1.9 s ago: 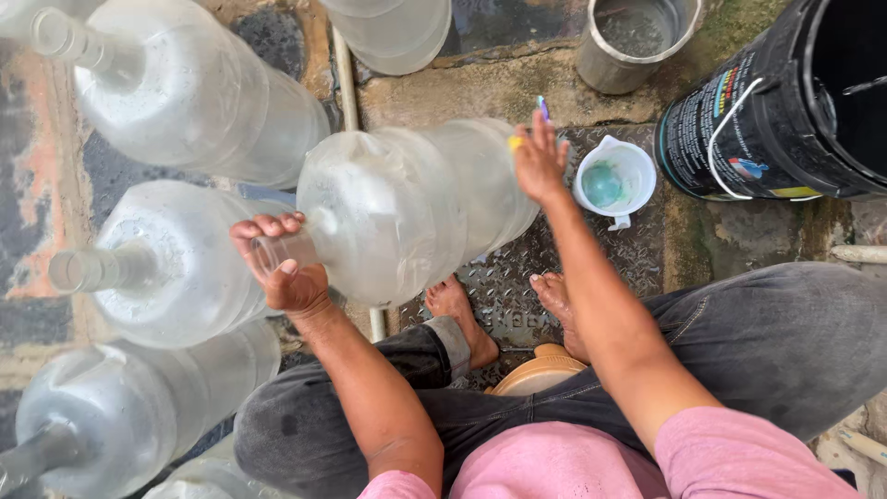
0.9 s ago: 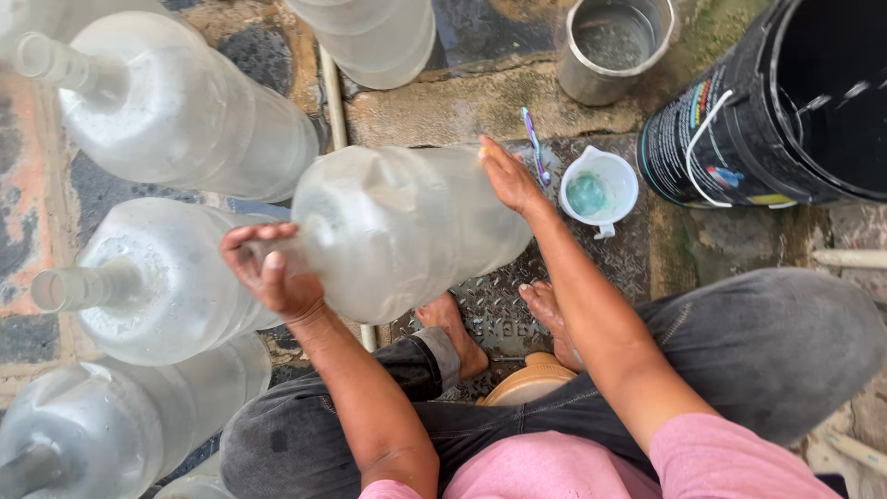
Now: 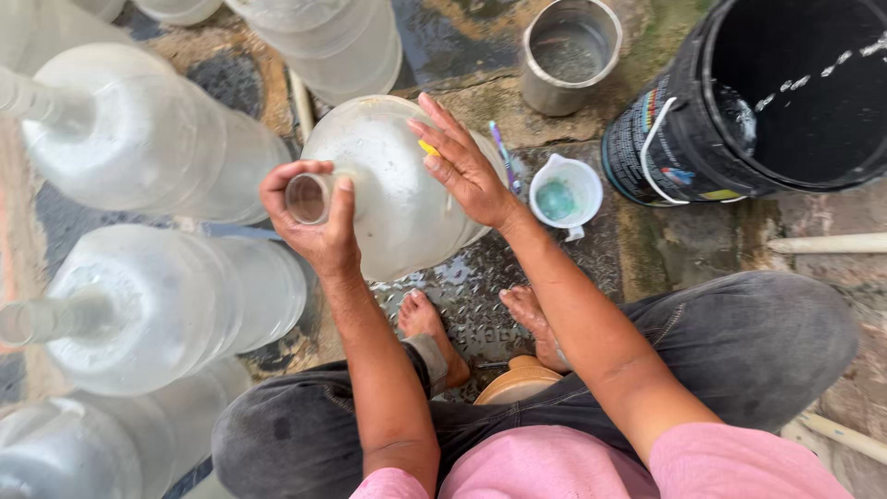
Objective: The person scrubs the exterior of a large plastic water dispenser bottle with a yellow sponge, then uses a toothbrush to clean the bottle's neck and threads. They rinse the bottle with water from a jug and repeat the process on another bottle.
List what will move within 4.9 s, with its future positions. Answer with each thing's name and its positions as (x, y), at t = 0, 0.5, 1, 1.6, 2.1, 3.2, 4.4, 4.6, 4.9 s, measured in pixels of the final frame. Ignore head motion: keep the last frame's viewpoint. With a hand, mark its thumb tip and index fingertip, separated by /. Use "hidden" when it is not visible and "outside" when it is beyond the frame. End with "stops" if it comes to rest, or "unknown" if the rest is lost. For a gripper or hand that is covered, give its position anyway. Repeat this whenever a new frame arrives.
large clear plastic water bottle: (395, 184) (377, 216) (365, 216) (376, 237) (373, 227) (386, 199) (386, 211) (386, 182) (453, 147)
small yellow sponge: (430, 148) (375, 185) (419, 174) (469, 161) (476, 151) (482, 144) hidden hidden (496, 99)
left hand: (343, 183)/(298, 171) (255, 253)/(218, 238) (252, 243)/(211, 234) (253, 275)/(212, 262) (249, 271)/(218, 254) (290, 211)/(243, 205) (263, 232)/(227, 222) (324, 185)/(281, 171) (470, 126)/(425, 102)
right hand: (444, 163)/(426, 133) (407, 188)/(392, 164) (551, 187)/(552, 186) (445, 156)/(439, 139) (463, 159)/(459, 144) (483, 152)/(477, 138) (526, 167)/(527, 161) (532, 177)/(531, 182) (517, 117)/(504, 102)

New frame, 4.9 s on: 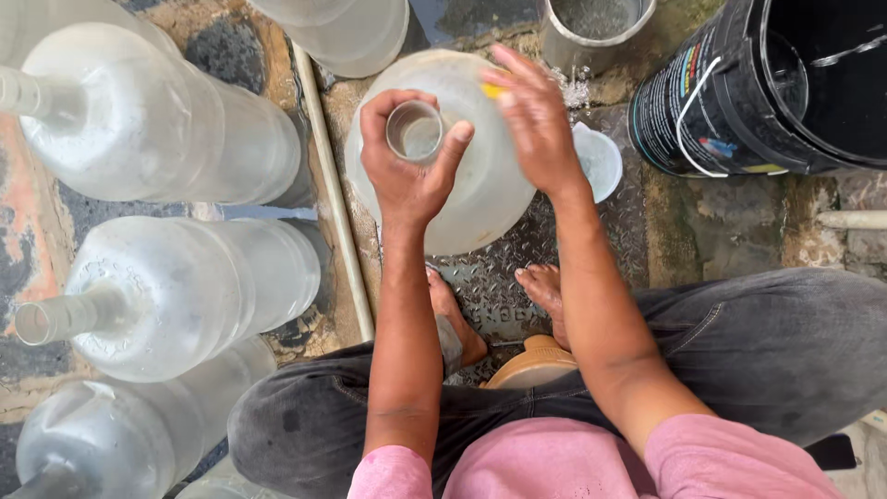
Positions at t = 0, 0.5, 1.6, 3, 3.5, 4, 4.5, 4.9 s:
large clear plastic water bottle: (443, 155) (433, 165) (380, 225) (409, 142) (365, 137) (451, 178) (537, 220) (604, 252)
small yellow sponge: (493, 90) (498, 113) (382, 145) (647, 36) (661, 30) hidden hidden hidden
left hand: (462, 132)/(411, 108) (477, 165)/(453, 129) (269, 263)/(220, 252) (235, 258)/(218, 242) (347, 282)/(328, 254) (416, 469)/(383, 457) outside/(414, 495) (450, 346)/(419, 316)
right hand: (517, 110)/(503, 93) (487, 140)/(493, 95) (409, 159)/(400, 134) (635, 21)/(608, 62) (599, 88)/(607, 39) (381, 498)/(382, 489) outside (646, 243)/(605, 213)

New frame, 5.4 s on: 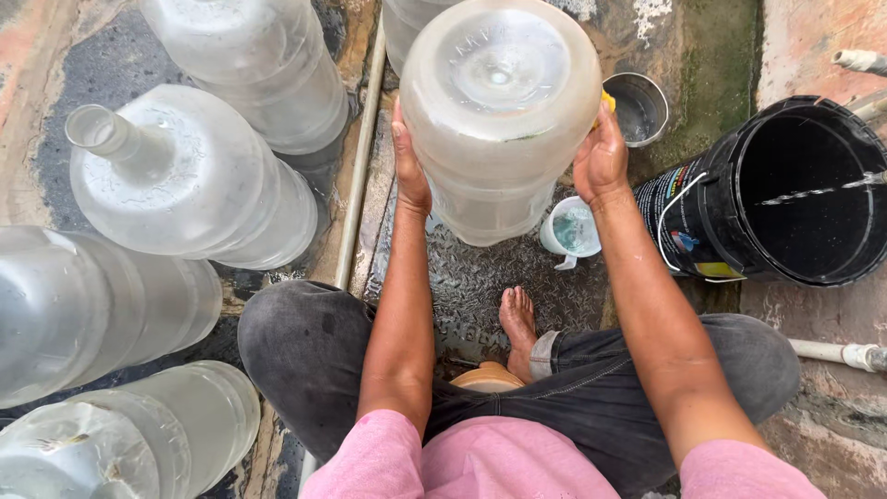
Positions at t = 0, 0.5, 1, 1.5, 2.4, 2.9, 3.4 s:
large clear plastic water bottle: (496, 118) (491, 106) (494, 90) (491, 92) (501, 89) stops
small yellow sponge: (607, 104) (521, 22) (420, 74) (505, 49) (460, 65) (538, 18) (482, 75)
left hand: (396, 128)/(407, 98) (453, 106)/(397, 60) (452, 104)/(396, 62) (489, 125)/(450, 74) (479, 187)/(511, 113) (484, 191)/(516, 116) (485, 194)/(519, 131)
right hand: (606, 101)/(580, 83) (498, 44)/outside (440, 79)/(430, 11) (515, 96)/(519, 41) (490, 80)/(487, 29) (508, 51)/(515, 3) (495, 89)/(494, 41)

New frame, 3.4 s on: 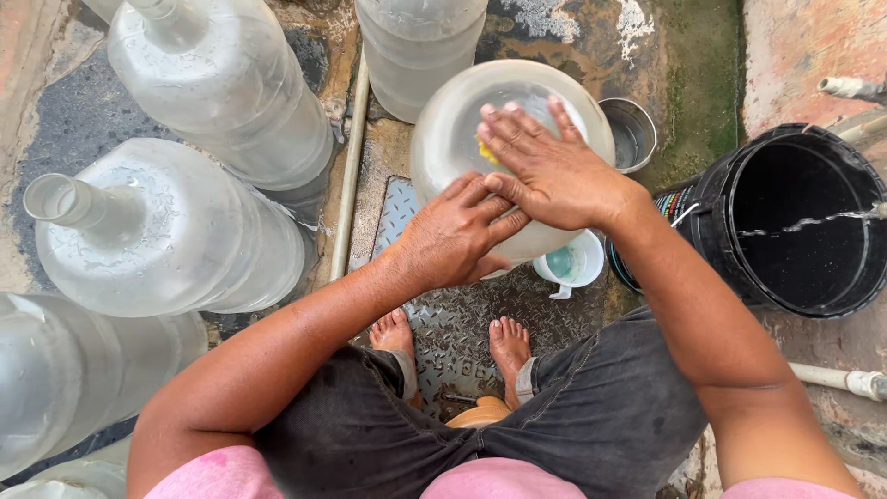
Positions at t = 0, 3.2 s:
right hand: (504, 167)/(499, 110) (652, 430)/(670, 430)

